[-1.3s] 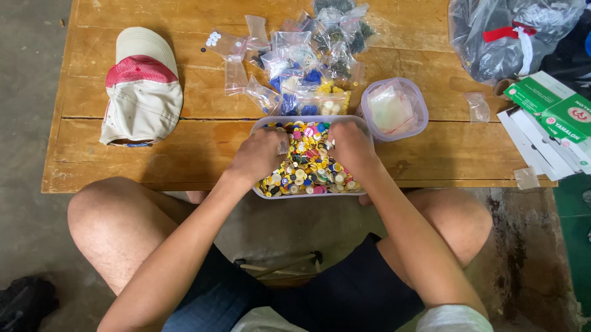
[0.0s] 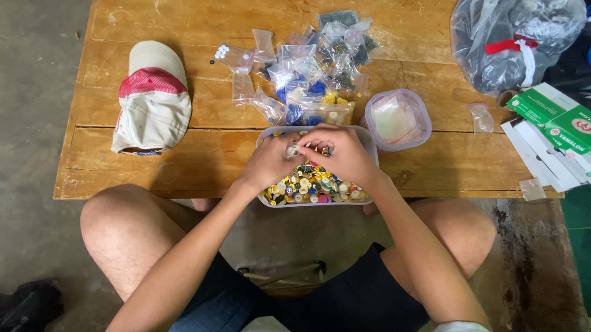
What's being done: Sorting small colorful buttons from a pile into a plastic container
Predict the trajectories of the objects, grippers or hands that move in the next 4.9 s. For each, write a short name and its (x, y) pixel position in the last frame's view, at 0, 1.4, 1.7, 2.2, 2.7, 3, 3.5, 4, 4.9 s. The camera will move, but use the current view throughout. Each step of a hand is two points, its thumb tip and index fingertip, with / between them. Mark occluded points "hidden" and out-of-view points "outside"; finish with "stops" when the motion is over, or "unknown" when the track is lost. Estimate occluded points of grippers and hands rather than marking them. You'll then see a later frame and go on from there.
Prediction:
small zip bag of cream buttons: (292, 150) (309, 136) (292, 121) (287, 120) (284, 132) (288, 134) (292, 138) (305, 139) (301, 138)
cream round button: hidden hidden hidden (320, 146) (328, 133) (335, 130) (333, 118) (318, 127) hidden
left hand: (305, 160)/(303, 150) (317, 147)/(318, 136) (298, 135)/(293, 131) (299, 125)/(293, 121) (290, 127)/(292, 122) (293, 130)/(299, 126) (285, 117)/(305, 126) (302, 124)/(315, 124) (298, 120)/(310, 124)
right hand: (305, 150)/(296, 144) (326, 136)/(325, 124) (327, 148)/(332, 135) (316, 155)/(320, 145) (331, 143)/(326, 127) (334, 135)/(324, 127) (335, 122)/(325, 122) (324, 127)/(308, 114) (348, 130)/(333, 103)

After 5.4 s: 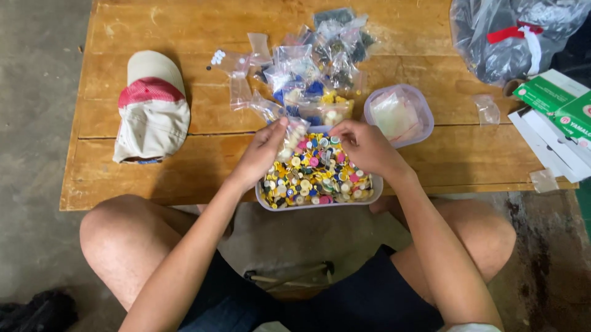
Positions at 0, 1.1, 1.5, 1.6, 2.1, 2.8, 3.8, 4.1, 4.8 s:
small zip bag of cream buttons: (293, 137) (289, 147) (285, 151) (284, 149) (273, 131) (270, 132) (296, 159) (289, 149) (288, 148)
left hand: (284, 124)/(301, 129) (294, 151)/(299, 156) (300, 139)/(308, 140) (298, 140)/(308, 141) (287, 129)/(294, 132) (285, 139)/(281, 142) (304, 168)/(310, 163) (301, 160)/(304, 160) (301, 158)/(303, 154)
right hand: (341, 141)/(327, 132) (315, 158)/(313, 153) (329, 157)/(322, 142) (325, 153)/(315, 142) (324, 145)/(311, 138) (331, 152)/(329, 142) (314, 178)/(329, 161) (292, 196)/(323, 153) (321, 157)/(329, 149)

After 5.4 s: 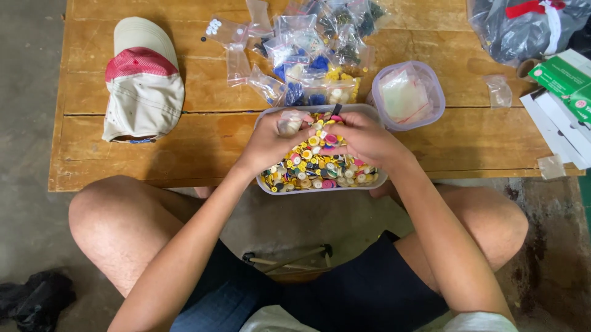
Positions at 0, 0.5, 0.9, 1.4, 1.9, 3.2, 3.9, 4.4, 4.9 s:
small zip bag of cream buttons: (290, 123) (280, 114) (289, 125) (286, 119) (282, 119) (285, 123) (278, 118) (279, 117) (275, 114)
handful of mixed colorful buttons: (332, 123) (328, 112) (336, 114) (339, 110) hidden hidden hidden hidden hidden
left hand: (312, 132)/(313, 120) (302, 119)/(301, 112) (312, 132)/(313, 126) (310, 129)/(310, 120) (301, 127)/(306, 118) (297, 129)/(302, 123) (299, 123)/(300, 117) (306, 124)/(303, 115) (305, 123)/(300, 114)
right hand: (321, 128)/(315, 126) (317, 121)/(311, 113) (321, 126)/(319, 111) (324, 118)/(324, 109) (332, 134)/(333, 134) (333, 140)/(326, 139) (316, 133)/(313, 126) (314, 127)/(312, 114) (311, 120)/(311, 111)

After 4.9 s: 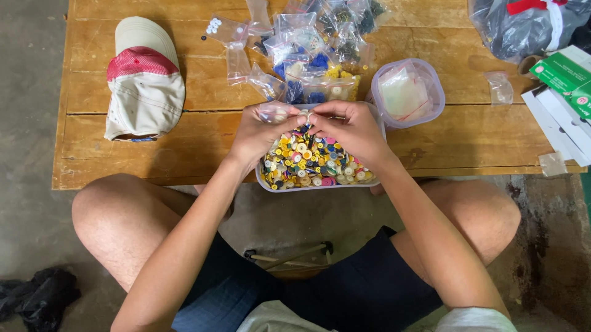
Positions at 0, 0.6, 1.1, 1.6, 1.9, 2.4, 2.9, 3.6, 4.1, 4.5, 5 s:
small zip bag of cream buttons: (274, 113) (281, 114) (285, 124) (286, 126) (292, 127) (297, 132) (296, 128) (307, 122) (299, 117) (296, 108) (288, 89)
white round button: hidden hidden hidden (308, 139) (311, 116) (304, 126) (299, 130) hidden hidden hidden hidden
left hand: (304, 122)/(299, 113) (303, 121)/(300, 106) (297, 130)/(293, 119) (302, 133)/(299, 122) (311, 139)/(307, 124) (316, 141)/(313, 126) (313, 140)/(312, 107) (311, 124)/(310, 108) (305, 113)/(304, 100) (303, 106)/(302, 93) (299, 148)/(298, 146)
right hand: (310, 119)/(311, 111) (315, 113)/(315, 110) (312, 150)/(302, 139) (312, 143)/(310, 138) (316, 125)/(313, 116) (312, 131)/(304, 119) (304, 137)/(299, 126) (325, 108)/(317, 106) (314, 110)/(315, 112) (309, 100)/(300, 81) (301, 85)/(294, 80)

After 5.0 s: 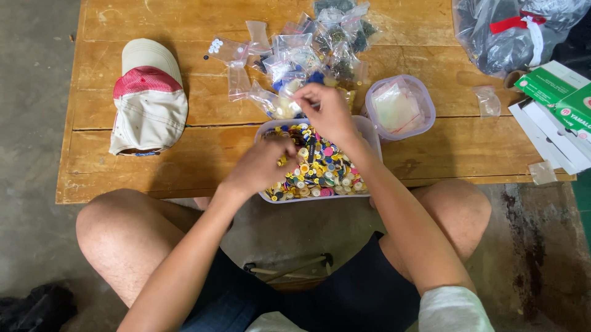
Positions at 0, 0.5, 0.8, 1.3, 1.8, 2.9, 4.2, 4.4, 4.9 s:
small clear zip bag: hidden hidden hidden (384, 92) (313, 137) (301, 157) (303, 147) (300, 148) (287, 126)
left hand: (299, 160)/(298, 158) (298, 183)/(303, 153) (296, 167)/(304, 156) (303, 163)/(309, 158) (307, 137)/(312, 136) (297, 117)/(327, 133) (314, 141)/(320, 153) (312, 142)/(321, 146) (300, 123)/(303, 126)
right hand: (299, 100)/(293, 96) (326, 103)/(331, 92) (370, 126)/(384, 132) (385, 105)/(386, 107) (329, 137)/(330, 133) (321, 135)/(321, 134) (319, 148)/(305, 134) (317, 153)/(302, 134) (326, 135)/(319, 120)

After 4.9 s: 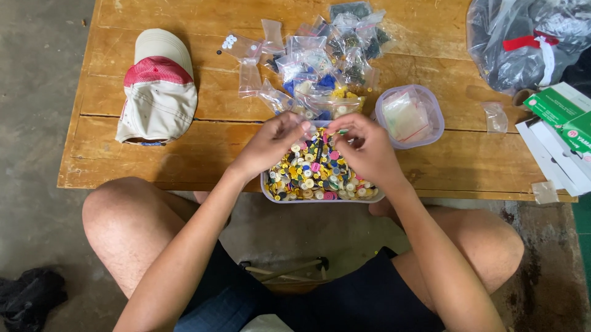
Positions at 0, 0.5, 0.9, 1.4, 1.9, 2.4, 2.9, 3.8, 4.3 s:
small clear zip bag: (297, 127) (303, 150) (299, 145) (294, 137) (297, 132) (304, 147) (311, 152) hidden hidden
pink round button: hidden hidden (332, 157) (328, 144) (331, 129) (307, 145) hidden hidden hidden
left hand: (310, 125)/(312, 129) (305, 159)/(305, 146) (298, 151)/(302, 145) (314, 146)/(314, 134) (321, 141)/(318, 127) (316, 157)/(317, 140) (322, 161)/(324, 150) (312, 153)/(327, 142) (309, 155)/(319, 152)
right hand: (335, 139)/(329, 124) (332, 156)/(331, 149) (335, 162)/(333, 156) (332, 151)/(326, 129) (335, 136)/(330, 124) (312, 149)/(303, 138) (357, 178)/(366, 173) (343, 147)/(341, 139) (341, 142)/(342, 138)

